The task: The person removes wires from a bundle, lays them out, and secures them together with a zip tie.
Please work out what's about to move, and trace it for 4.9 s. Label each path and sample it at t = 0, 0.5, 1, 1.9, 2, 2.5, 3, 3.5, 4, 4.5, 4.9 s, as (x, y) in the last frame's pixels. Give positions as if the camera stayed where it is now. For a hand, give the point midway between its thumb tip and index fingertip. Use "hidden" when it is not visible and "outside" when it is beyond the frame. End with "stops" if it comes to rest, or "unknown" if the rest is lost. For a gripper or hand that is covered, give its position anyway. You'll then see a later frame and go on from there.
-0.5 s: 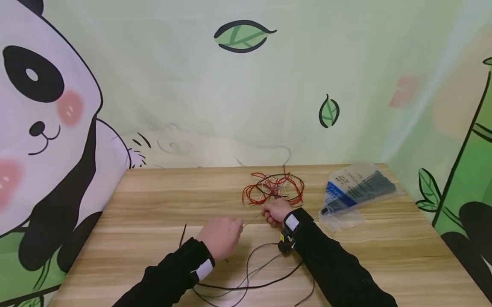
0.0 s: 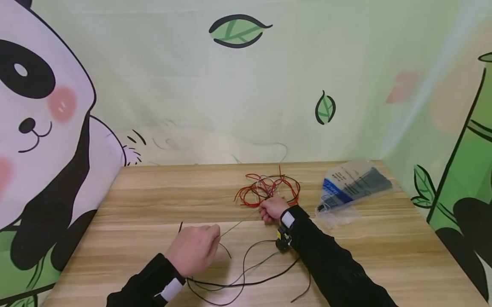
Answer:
yellow wire: (250, 216) (238, 221) (198, 221) (143, 217) (137, 219) (172, 242) (225, 231) (242, 251) (241, 255) stops
left hand: (217, 233) (195, 242) (135, 232) (14, 244) unknown
right hand: (257, 205) (256, 205) (257, 205) (256, 204) (255, 204) (276, 196) (341, 207) (344, 227) (337, 235) (331, 239) (331, 240)

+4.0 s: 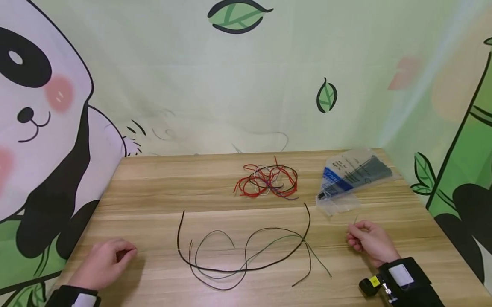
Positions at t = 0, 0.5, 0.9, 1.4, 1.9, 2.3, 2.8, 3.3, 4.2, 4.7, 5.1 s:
left hand: (143, 245) (153, 243) (155, 239) (157, 237) (169, 226) (216, 209) (248, 202) (249, 203) (262, 197) (260, 199) (261, 201)
right hand: (337, 223) (331, 227) (331, 228) (330, 222) (323, 195) (286, 194) (278, 196) (278, 194) (265, 186) (262, 189) (263, 190)

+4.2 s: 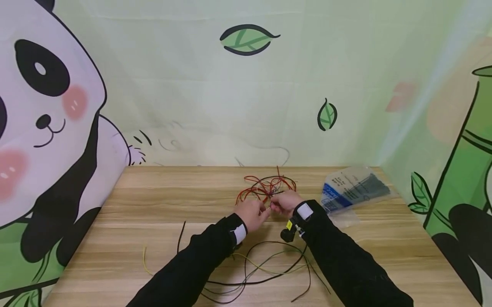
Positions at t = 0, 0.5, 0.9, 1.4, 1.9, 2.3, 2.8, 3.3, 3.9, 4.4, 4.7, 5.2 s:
purple wire: hidden hidden hidden (270, 214) (268, 218) (269, 216) (264, 217) (248, 220) (203, 209) (173, 203) (163, 210) (175, 212)
left hand: (263, 208) (261, 210) (262, 213) (260, 222) (254, 231) (251, 236) (242, 240) (207, 245) (115, 221) (55, 206) (40, 207) (74, 205)
right hand: (266, 198) (263, 201) (264, 202) (267, 201) (266, 200) (266, 198) (266, 198) (266, 198) (266, 199) (266, 198) (267, 198) (282, 197)

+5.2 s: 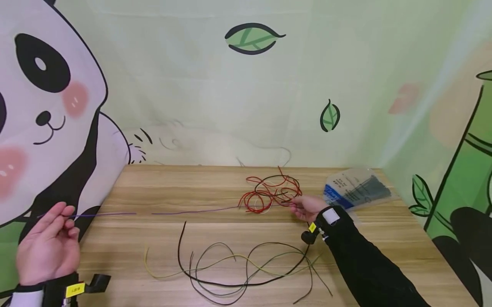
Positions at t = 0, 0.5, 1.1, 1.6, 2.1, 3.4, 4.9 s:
purple wire: (177, 212) (201, 215) (238, 247) (238, 250) (242, 270) (248, 275) (245, 284)
left hand: (74, 204) (101, 209) (133, 227) (131, 237) (146, 240) (181, 230) (191, 236)
right hand: (283, 197) (303, 195) (340, 226) (338, 237) (335, 238) (294, 222) (290, 235)

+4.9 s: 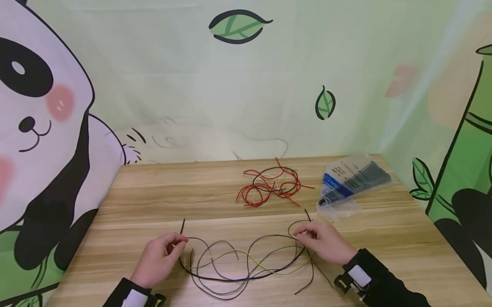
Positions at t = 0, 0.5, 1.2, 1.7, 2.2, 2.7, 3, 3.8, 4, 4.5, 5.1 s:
red wire: hidden hidden hidden hidden hidden hidden hidden (258, 203) (259, 204) (255, 206) (246, 207)
left hand: (189, 234) (214, 214) (248, 199) (250, 203) (247, 197) (253, 196) (252, 200) (243, 210) (239, 212) (227, 220) (200, 227)
right hand: (289, 228) (275, 203) (257, 199) (259, 199) stops

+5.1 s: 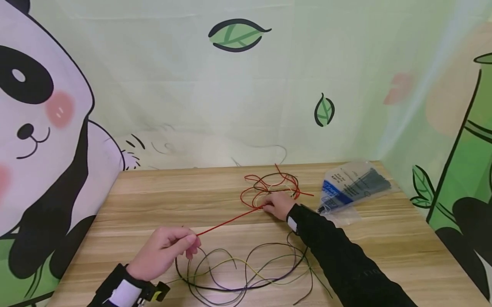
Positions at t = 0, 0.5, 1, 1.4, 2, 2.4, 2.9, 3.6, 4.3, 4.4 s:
red wire: (244, 214) (230, 210) (229, 210) (215, 214) (194, 211) (189, 209) (201, 215) (212, 219) (223, 233) (227, 236)
left hand: (197, 234) (184, 226) (177, 228) (151, 227) (109, 226) (98, 224) (114, 211) (132, 215) (142, 224) (146, 229)
right hand: (260, 203) (255, 200) (242, 209) (249, 208) (258, 202) (263, 202) (280, 213) (289, 217) (304, 221) (307, 224)

